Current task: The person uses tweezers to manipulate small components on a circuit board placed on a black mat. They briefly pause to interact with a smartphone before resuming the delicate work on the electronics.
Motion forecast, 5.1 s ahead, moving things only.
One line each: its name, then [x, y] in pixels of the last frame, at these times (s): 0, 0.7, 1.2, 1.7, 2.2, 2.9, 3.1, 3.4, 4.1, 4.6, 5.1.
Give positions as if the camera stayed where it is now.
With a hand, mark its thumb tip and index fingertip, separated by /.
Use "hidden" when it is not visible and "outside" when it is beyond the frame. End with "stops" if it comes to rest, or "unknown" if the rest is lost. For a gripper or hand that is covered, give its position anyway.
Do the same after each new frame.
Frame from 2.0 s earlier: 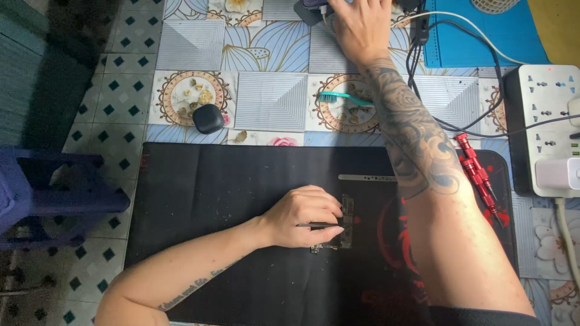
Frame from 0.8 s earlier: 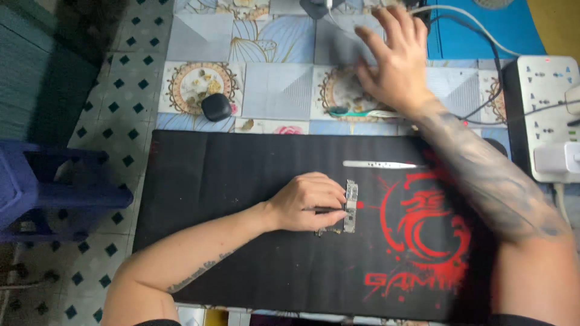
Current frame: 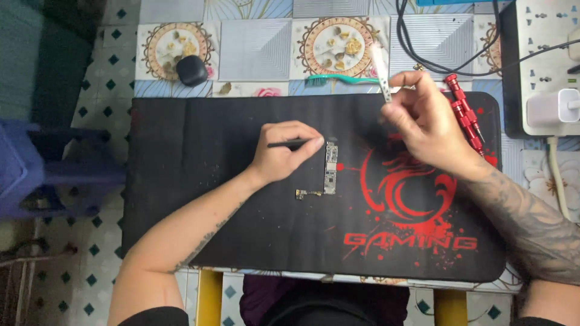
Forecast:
silver perforated tweezers: [383, 81] [397, 127] [402, 122] [389, 129] [387, 125] [386, 119] [385, 120] [386, 125] [388, 120] stops
black tweezers: [293, 143] [299, 156] stops
left hand: [321, 138]/[318, 145] [322, 155]/[320, 158] stops
right hand: [384, 109]/[391, 80] [367, 106]/[359, 108] [383, 97]/[367, 97] [362, 119]/[371, 130] [362, 119]/[368, 131] [363, 112]/[358, 114] [362, 113]/[358, 118] [363, 120]/[365, 128] [362, 113]/[362, 118] [369, 111]/[364, 112] [371, 111]/[365, 116]

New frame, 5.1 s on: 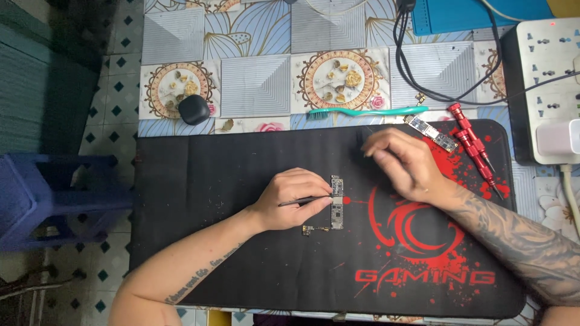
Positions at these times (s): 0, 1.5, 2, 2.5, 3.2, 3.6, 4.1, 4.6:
silver perforated tweezers: [393, 160] [387, 184] [395, 196] [394, 199] stops
right hand: [375, 151]/[369, 155] [351, 184]/[359, 181] [356, 194]/[366, 201] [355, 199]/[365, 206] stops

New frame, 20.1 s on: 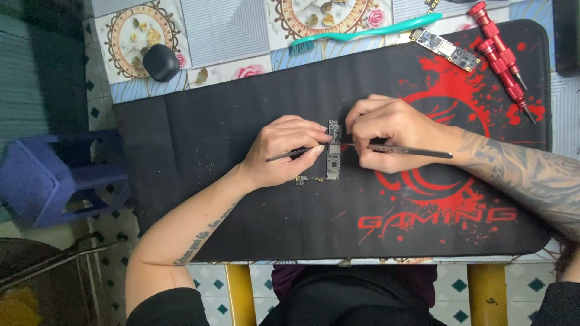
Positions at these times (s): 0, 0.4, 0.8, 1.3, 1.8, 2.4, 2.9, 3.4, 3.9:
silver perforated tweezers: [395, 149] [396, 149] [395, 149] [395, 149] [396, 151] [396, 150] [397, 150] [396, 149] [379, 126]
right hand: [358, 147]/[370, 158] [357, 146]/[370, 159] [354, 146]/[369, 160] [355, 146]/[369, 160] [355, 148]/[369, 160] [355, 146]/[367, 160] [356, 147]/[369, 160] [354, 147]/[368, 159] [355, 101]/[352, 112]

